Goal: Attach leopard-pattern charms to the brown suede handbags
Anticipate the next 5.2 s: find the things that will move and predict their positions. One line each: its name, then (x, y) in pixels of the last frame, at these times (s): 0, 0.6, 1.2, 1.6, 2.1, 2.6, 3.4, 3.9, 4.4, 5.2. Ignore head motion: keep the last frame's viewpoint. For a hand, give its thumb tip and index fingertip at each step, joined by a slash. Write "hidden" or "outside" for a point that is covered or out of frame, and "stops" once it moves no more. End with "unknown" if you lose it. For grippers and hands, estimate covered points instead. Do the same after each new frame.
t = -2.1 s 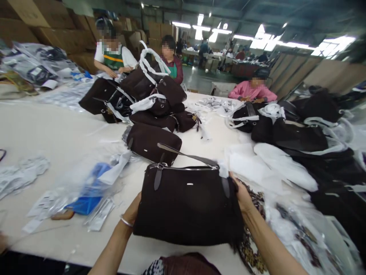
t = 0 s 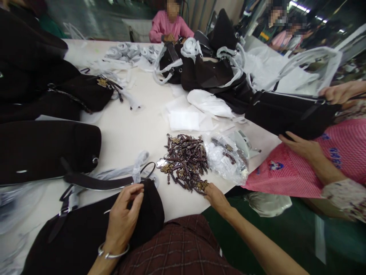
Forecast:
leopard-pattern charm with ring and cord: (201, 186) (207, 184) (176, 209) (153, 208) (137, 214) (142, 202) (138, 205) stops
left hand: (142, 195)/(141, 187) (152, 204)/(154, 198) (176, 213)/(178, 200) (155, 208)/(157, 208) (140, 196)/(148, 197) (142, 198)/(145, 191) (138, 197)/(139, 204) (136, 197)/(139, 203) (140, 196)/(140, 199) (133, 196)/(136, 204)
right hand: (207, 195)/(205, 195) (214, 191)/(210, 191) (183, 200)/(186, 193) (161, 197)/(162, 195) (149, 195)/(151, 196) (148, 190)/(152, 195) (142, 194)/(147, 198) (140, 204)/(142, 199) (139, 205)/(144, 200) (144, 201)/(141, 195)

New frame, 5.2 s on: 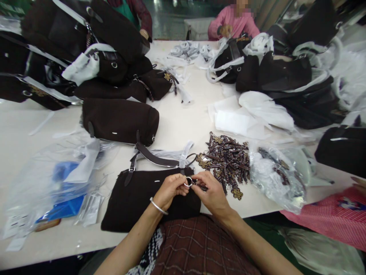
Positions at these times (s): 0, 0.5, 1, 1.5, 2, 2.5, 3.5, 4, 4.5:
leopard-pattern charm with ring and cord: (192, 183) (192, 183) (189, 185) (188, 186) (188, 192) (190, 183) (192, 175) (188, 174) (189, 175)
left hand: (188, 177)/(187, 184) (189, 177)/(188, 185) (187, 177)/(185, 187) (184, 178)/(183, 185) (185, 181)/(183, 186) (182, 172)/(181, 169) (185, 163)/(179, 166) (181, 161)/(179, 164) (179, 161)/(175, 164)
right hand: (195, 184)/(192, 178) (195, 185)/(187, 174) (190, 189)/(189, 183) (189, 187)/(190, 187) (189, 182)/(190, 186) (188, 173)/(189, 177) (190, 165)/(190, 166) (187, 164)/(187, 165) (187, 163)/(186, 165)

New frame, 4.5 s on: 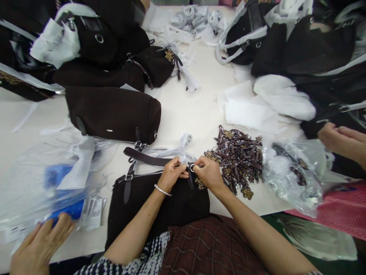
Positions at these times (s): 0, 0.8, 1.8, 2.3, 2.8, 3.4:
leopard-pattern charm with ring and cord: (198, 179) (197, 178) (189, 189) (190, 191) (190, 185) (184, 177)
left hand: (188, 165)/(183, 167) (188, 166)/(181, 168) (190, 185)/(187, 186) (190, 193)/(192, 192) (190, 193)/(185, 186) (187, 189)/(181, 186)
right hand: (196, 165)/(195, 167) (194, 166)/(193, 167) (192, 189)/(194, 178) (197, 198)/(198, 199) (233, 191)/(230, 191) (245, 195)/(246, 187)

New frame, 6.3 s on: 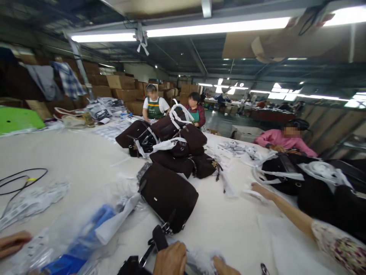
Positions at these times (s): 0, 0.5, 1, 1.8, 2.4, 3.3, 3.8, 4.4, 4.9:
clear plastic sleeve of tag fasteners: (201, 261) (218, 271) outside outside outside stops
thin white tag fastener: hidden (155, 205) outside hidden hidden outside outside outside outside
left hand: (179, 256)/(184, 260) (146, 243)/(145, 254) outside outside outside outside outside outside outside

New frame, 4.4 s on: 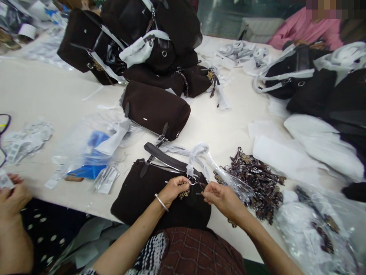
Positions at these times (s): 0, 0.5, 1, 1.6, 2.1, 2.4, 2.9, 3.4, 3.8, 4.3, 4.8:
thin white tag fastener: (200, 193) (213, 170) (201, 206) (191, 188) (187, 185) stops
left hand: (193, 185)/(191, 185) (190, 180)/(188, 181) (191, 181)/(188, 182) (186, 186)/(184, 184) (187, 185)/(186, 183) (188, 185)/(186, 183) (187, 182)/(187, 183) stops
right hand: (205, 194)/(205, 197) (215, 174)/(216, 177) (207, 202)/(208, 207) (197, 189)/(196, 192) (195, 186)/(194, 190) (193, 185)/(193, 191) (194, 186)/(194, 191) (195, 186)/(195, 189) (193, 183)/(194, 187) (193, 183)/(195, 188) (191, 184)/(193, 188)

